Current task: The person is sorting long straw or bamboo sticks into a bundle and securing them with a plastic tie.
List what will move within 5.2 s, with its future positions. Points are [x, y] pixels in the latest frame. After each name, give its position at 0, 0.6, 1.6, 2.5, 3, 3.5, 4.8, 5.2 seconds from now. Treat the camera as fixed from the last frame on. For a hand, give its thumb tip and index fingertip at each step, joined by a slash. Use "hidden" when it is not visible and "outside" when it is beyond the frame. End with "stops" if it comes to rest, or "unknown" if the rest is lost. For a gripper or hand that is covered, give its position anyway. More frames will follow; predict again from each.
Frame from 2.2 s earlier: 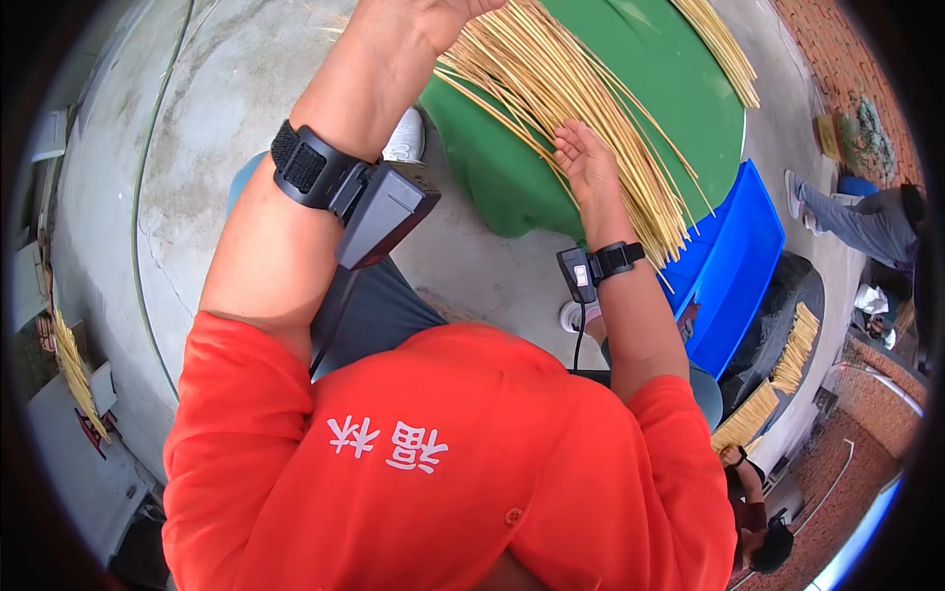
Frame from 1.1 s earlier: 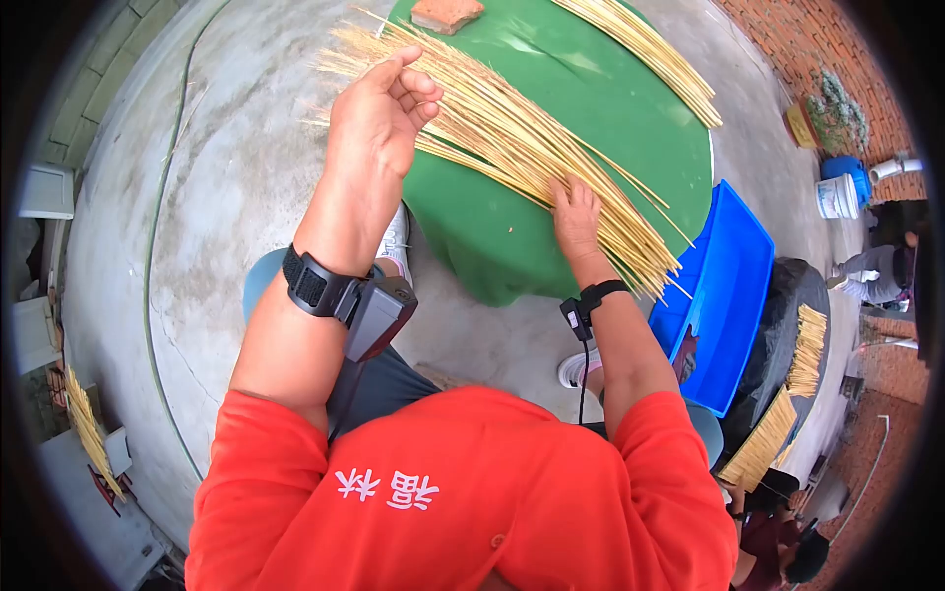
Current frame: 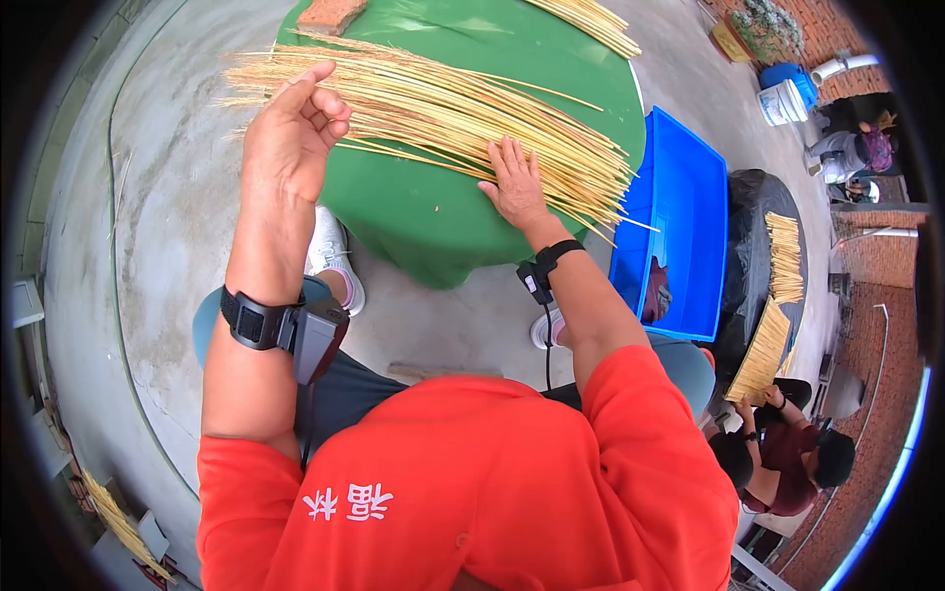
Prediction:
large bundle of long straw stalks: [435, 104] [468, 120] [418, 123] [422, 128] [433, 127] [429, 123] [474, 124] [474, 124]
left hand: [311, 73]/[333, 63] [335, 76]/[355, 68] [313, 80]/[331, 69] [325, 82]/[345, 70] [332, 84]/[354, 73] [335, 88]/[354, 77] [387, 94]/[403, 87] [396, 93]/[414, 89]

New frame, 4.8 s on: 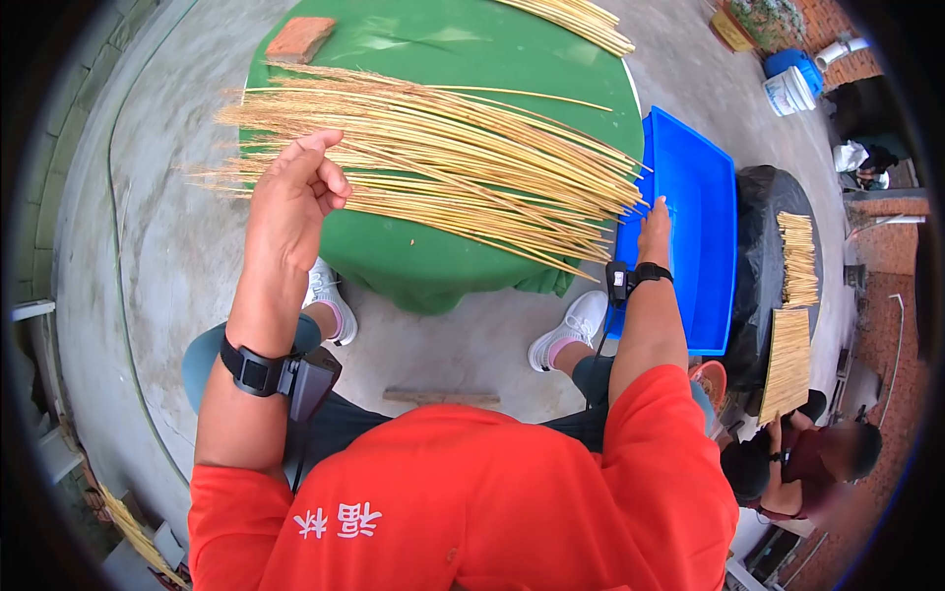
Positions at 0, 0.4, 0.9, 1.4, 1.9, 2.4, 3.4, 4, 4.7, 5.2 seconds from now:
large bundle of long straw stalks: [436, 157] [436, 157] [445, 144] [415, 150] [397, 134] [364, 141] [357, 168] [365, 157] [355, 160] [417, 165]
left hand: [319, 145]/[338, 131] [329, 140]/[351, 132] [339, 140]/[360, 134] [339, 146]/[362, 142] [304, 158]/[327, 151] [300, 162]/[321, 156] [240, 139]/[258, 118] [309, 164]/[335, 157] [352, 183]/[377, 186] [362, 179]/[386, 182]
right hand: [662, 193]/[653, 197] [663, 170]/[662, 172] [642, 150]/[632, 147] [592, 143]/[605, 131] [493, 100]/[494, 81] [495, 98]/[500, 92] [452, 123]/[458, 115] [447, 173]/[445, 167] [464, 155]/[460, 154] [477, 187]/[474, 176]

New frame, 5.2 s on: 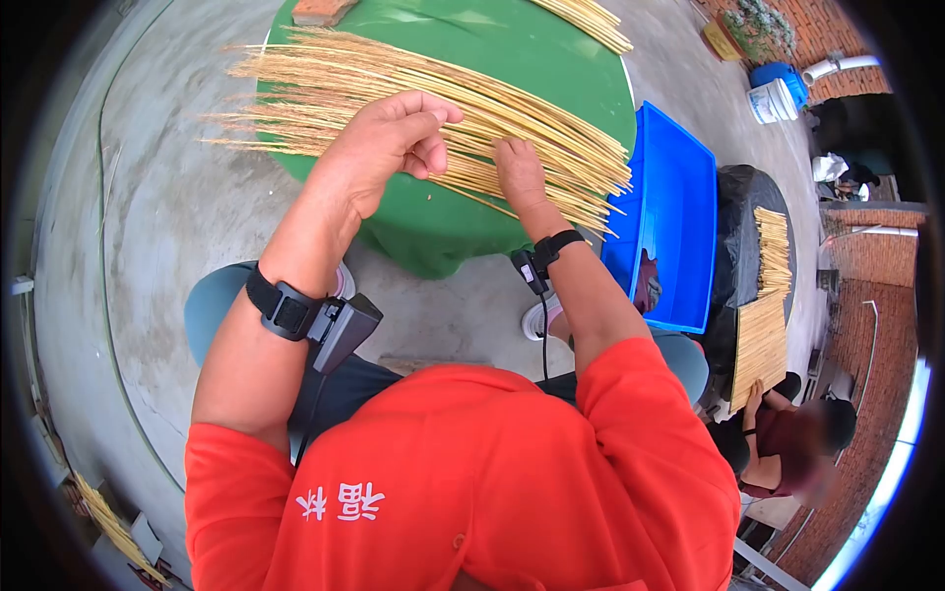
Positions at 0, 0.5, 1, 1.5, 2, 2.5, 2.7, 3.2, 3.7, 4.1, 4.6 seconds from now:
large bundle of long straw stalks: [450, 124] [441, 122] [426, 121] [428, 117] [428, 110] [426, 111] [429, 113] [468, 127] [490, 120] [485, 124] [476, 126]
left hand: [442, 109]/[459, 117] [459, 130]/[472, 141] [488, 248]/[477, 245] [480, 243]/[470, 235] [481, 240]/[472, 231] [482, 240]/[473, 230] [482, 238]/[474, 228] [490, 237]/[481, 225] stops
right hand: [497, 153]/[495, 142] [534, 173]/[536, 166] [512, 149]/[511, 147] [520, 142]/[527, 132] [542, 133]/[540, 129] [549, 134]/[547, 131] [540, 146]/[538, 145] [624, 178]/[637, 176] [639, 176]/[636, 175] [634, 189]/[630, 191] [584, 191]/[589, 182]

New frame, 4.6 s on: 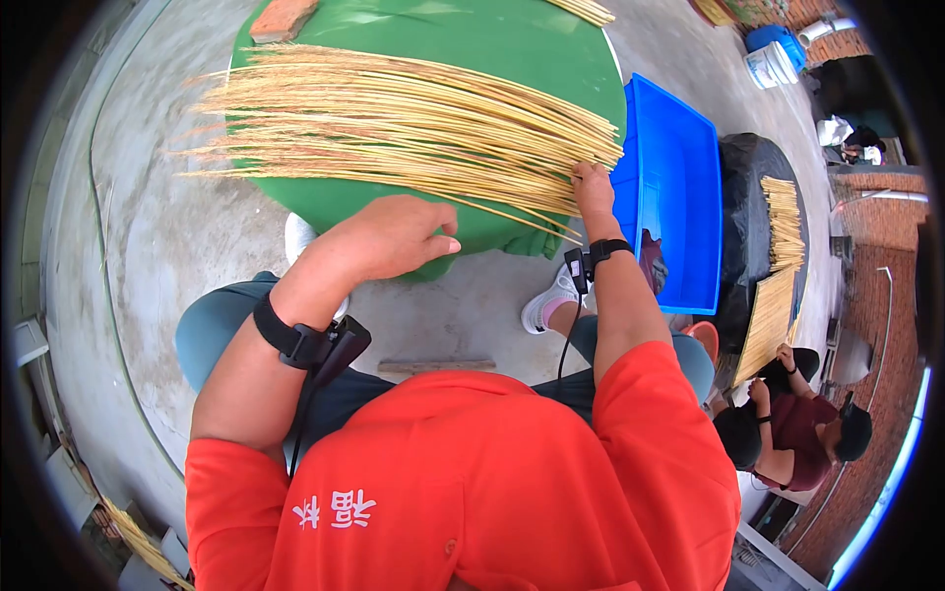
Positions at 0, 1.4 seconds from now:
large bundle of long straw stalks: [422, 129] [403, 125]
right hand: [572, 176]/[576, 166] [544, 168]/[544, 164]

